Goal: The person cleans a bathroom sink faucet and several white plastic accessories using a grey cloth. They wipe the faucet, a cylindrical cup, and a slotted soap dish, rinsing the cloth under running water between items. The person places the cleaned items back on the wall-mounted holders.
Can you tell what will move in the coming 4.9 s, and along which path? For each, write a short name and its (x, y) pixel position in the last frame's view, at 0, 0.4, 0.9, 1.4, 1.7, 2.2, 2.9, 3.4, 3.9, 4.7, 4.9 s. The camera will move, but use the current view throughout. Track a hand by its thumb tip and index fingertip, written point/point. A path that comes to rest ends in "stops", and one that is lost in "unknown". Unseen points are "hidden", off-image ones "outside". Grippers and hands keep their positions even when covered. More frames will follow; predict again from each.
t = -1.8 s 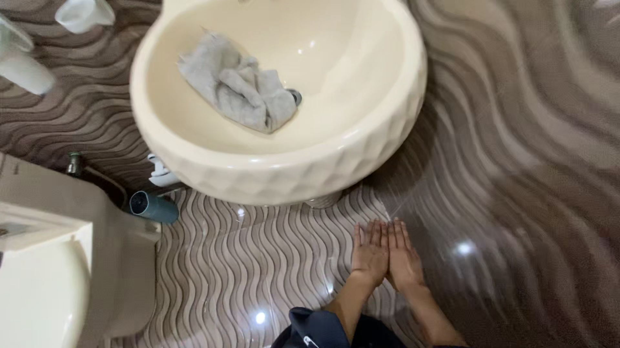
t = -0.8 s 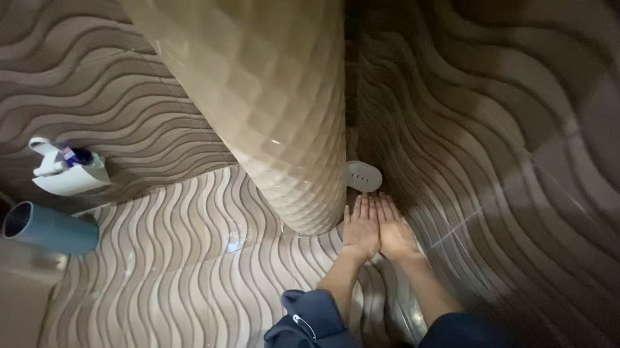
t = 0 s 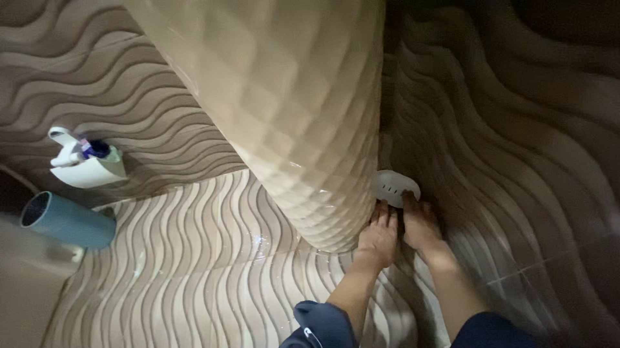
white oval slotted soap dish: (394, 188) (406, 192) (403, 196) (412, 181) (420, 168) hidden hidden hidden hidden hidden hidden
left hand: (386, 246)/(389, 209) (391, 248)/(395, 214) (401, 250)/(399, 214) (402, 225)/(401, 192) (421, 206)/(419, 179) (540, 190)/(513, 110) unknown
right hand: (411, 225)/(407, 191) (411, 217)/(410, 212) (412, 226)/(406, 214) (415, 205)/(416, 197) (430, 198)/(431, 184) outside/(581, 119) unknown

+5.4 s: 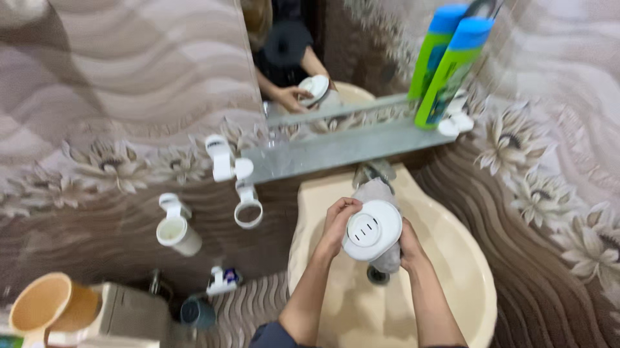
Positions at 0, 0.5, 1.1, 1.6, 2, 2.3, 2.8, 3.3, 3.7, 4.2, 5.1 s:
white oval slotted soap dish: (371, 230) (350, 177) (377, 196) (374, 201) (353, 194) (360, 221) (360, 228) (361, 218) (360, 217) (368, 215) (364, 227)
grey cloth: (379, 196) (375, 107) (367, 136) (370, 145) (359, 136) (355, 135) (355, 135) (355, 135) (355, 135) (355, 135) (363, 144)
chrome faucet handle: (384, 172) (384, 172) (384, 172) (384, 172) (384, 172) (384, 172) (377, 172) (376, 164) (373, 163) (375, 166) hidden
left hand: (358, 207)/(359, 206) (327, 161)/(337, 161) (361, 174)/(363, 173) (365, 179)/(364, 178) (347, 169)/(343, 169) (351, 197)/(351, 198) (357, 223)/(352, 216) (357, 212)/(358, 209) (356, 210)/(355, 211) (369, 213)/(367, 213) (367, 215)/(358, 212)
right hand: (391, 215)/(377, 213) (356, 120)/(368, 119) (385, 122)/(390, 153) (384, 148)/(417, 142) (376, 152)/(410, 132) (396, 143)/(417, 139) (378, 186)/(372, 170) (378, 173)/(377, 172) (372, 174)/(375, 172) (376, 177)/(373, 170) (346, 164)/(341, 137)

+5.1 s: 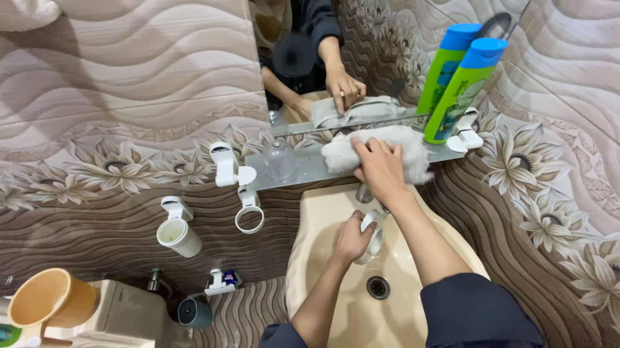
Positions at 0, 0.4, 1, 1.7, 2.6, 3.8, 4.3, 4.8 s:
white oval slotted soap dish: (370, 237) (358, 224) (375, 249) hidden (371, 225) (365, 243) (383, 217) (378, 233)
grey cloth: (376, 153) (385, 231) (391, 258) (368, 220) (390, 239) (394, 235) (389, 266) (407, 266)
left hand: (374, 224)/(365, 221) (361, 223)/(360, 214) (377, 263)/(382, 246) (365, 243)/(369, 230) (375, 237)/(378, 222) (371, 246)/(379, 226) (379, 232)/(380, 215) (371, 254)/(358, 203)
right hand: (357, 172)/(354, 144) (392, 218)/(415, 198) (393, 207)/(393, 201) (353, 238)/(371, 214) (390, 216)/(396, 208) (372, 229)/(379, 205) (421, 206)/(392, 200) (421, 215)/(410, 211)

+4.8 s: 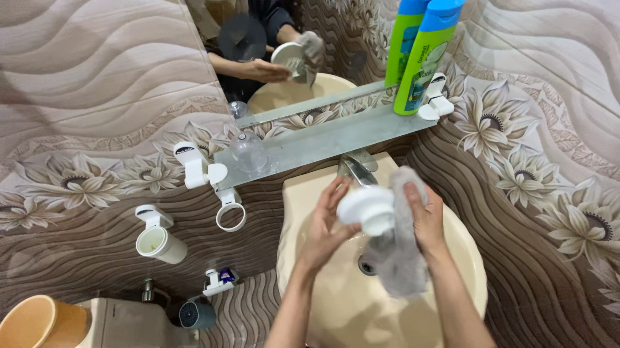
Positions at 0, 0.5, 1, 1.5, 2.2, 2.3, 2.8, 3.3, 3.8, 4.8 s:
white oval slotted soap dish: (367, 209) (349, 217) (346, 210) (343, 209) (367, 196) (367, 198) (368, 220) (371, 202) (344, 217) (350, 200)
grey cloth: (401, 237) (374, 194) (375, 190) (378, 191) (387, 229) (395, 206) (391, 214) (382, 242) (364, 213) (371, 243)
left hand: (363, 230)/(344, 181) (373, 224)/(374, 210) (368, 221)/(370, 206) (364, 219)/(366, 205) (375, 221)/(375, 210) (375, 224)/(377, 214) (378, 236)/(379, 230) (384, 226)/(383, 219) (371, 236)/(377, 217) (328, 203)/(338, 173)
right hand: (409, 184)/(397, 181) (357, 219)/(361, 192) (360, 215)/(366, 190) (360, 215)/(363, 197) (400, 181)/(393, 187) (391, 191)/(396, 183) (381, 191)/(392, 167) (417, 186)/(392, 176) (354, 233)/(354, 185) (405, 195)/(386, 188)

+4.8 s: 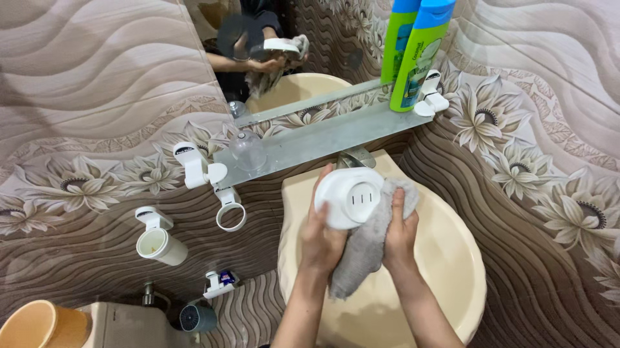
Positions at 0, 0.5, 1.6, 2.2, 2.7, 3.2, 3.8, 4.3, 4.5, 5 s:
white oval slotted soap dish: (350, 197) (333, 201) (331, 189) (405, 187) (345, 194) (358, 189) (372, 191) (379, 195) (375, 193) (382, 200)
grey cloth: (371, 240) (377, 212) (382, 217) (388, 237) (369, 236) (384, 244) (403, 246) (414, 283) (428, 297) (428, 243)
left hand: (328, 200)/(337, 171) (310, 197)/(327, 164) (306, 195)/(308, 161) (370, 202)/(355, 189) (320, 186)/(348, 176) (334, 188)/(369, 181) (353, 191)/(378, 185) (355, 188)/(367, 172) (344, 186)/(369, 172) (356, 190)/(386, 177)
right hand: (403, 192)/(384, 185) (374, 213)/(378, 182) (434, 190)/(401, 179) (425, 185)/(421, 170) (358, 232)/(360, 201) (363, 224)/(361, 190) (388, 217)/(382, 178) (402, 229)/(408, 205) (408, 242)/(393, 211) (409, 218)/(408, 179)

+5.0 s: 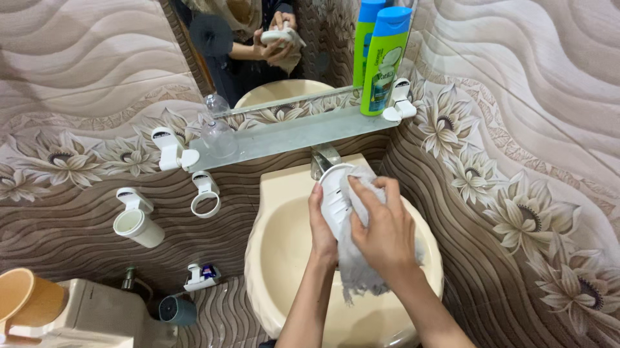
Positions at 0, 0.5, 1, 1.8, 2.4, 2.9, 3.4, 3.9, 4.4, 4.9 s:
white oval slotted soap dish: (338, 198) (340, 189) (331, 204) (319, 203) (315, 192) (317, 191) (318, 195) (331, 196) (328, 187) (330, 188)
grey cloth: (368, 237) (352, 248) (355, 284) (362, 209) (341, 276) (348, 292) (334, 253) (343, 273) (344, 247) (346, 252)
left hand: (314, 187)/(345, 178) (323, 188)/(349, 185) (310, 182)/(333, 187) (312, 190)/(322, 185) (306, 195)/(313, 175) (309, 200)/(312, 163) (290, 191)/(322, 171) (303, 184)/(333, 186) (309, 181)/(330, 182) (306, 173)/(329, 181)
right hand: (355, 214)/(353, 177) (350, 210)/(344, 178) (337, 249)/(312, 223) (338, 225)/(325, 179) (331, 234)/(337, 197) (346, 240)/(329, 223) (343, 212)/(341, 175) (334, 240)/(313, 208) (339, 201)/(329, 173) (324, 232)/(310, 189)

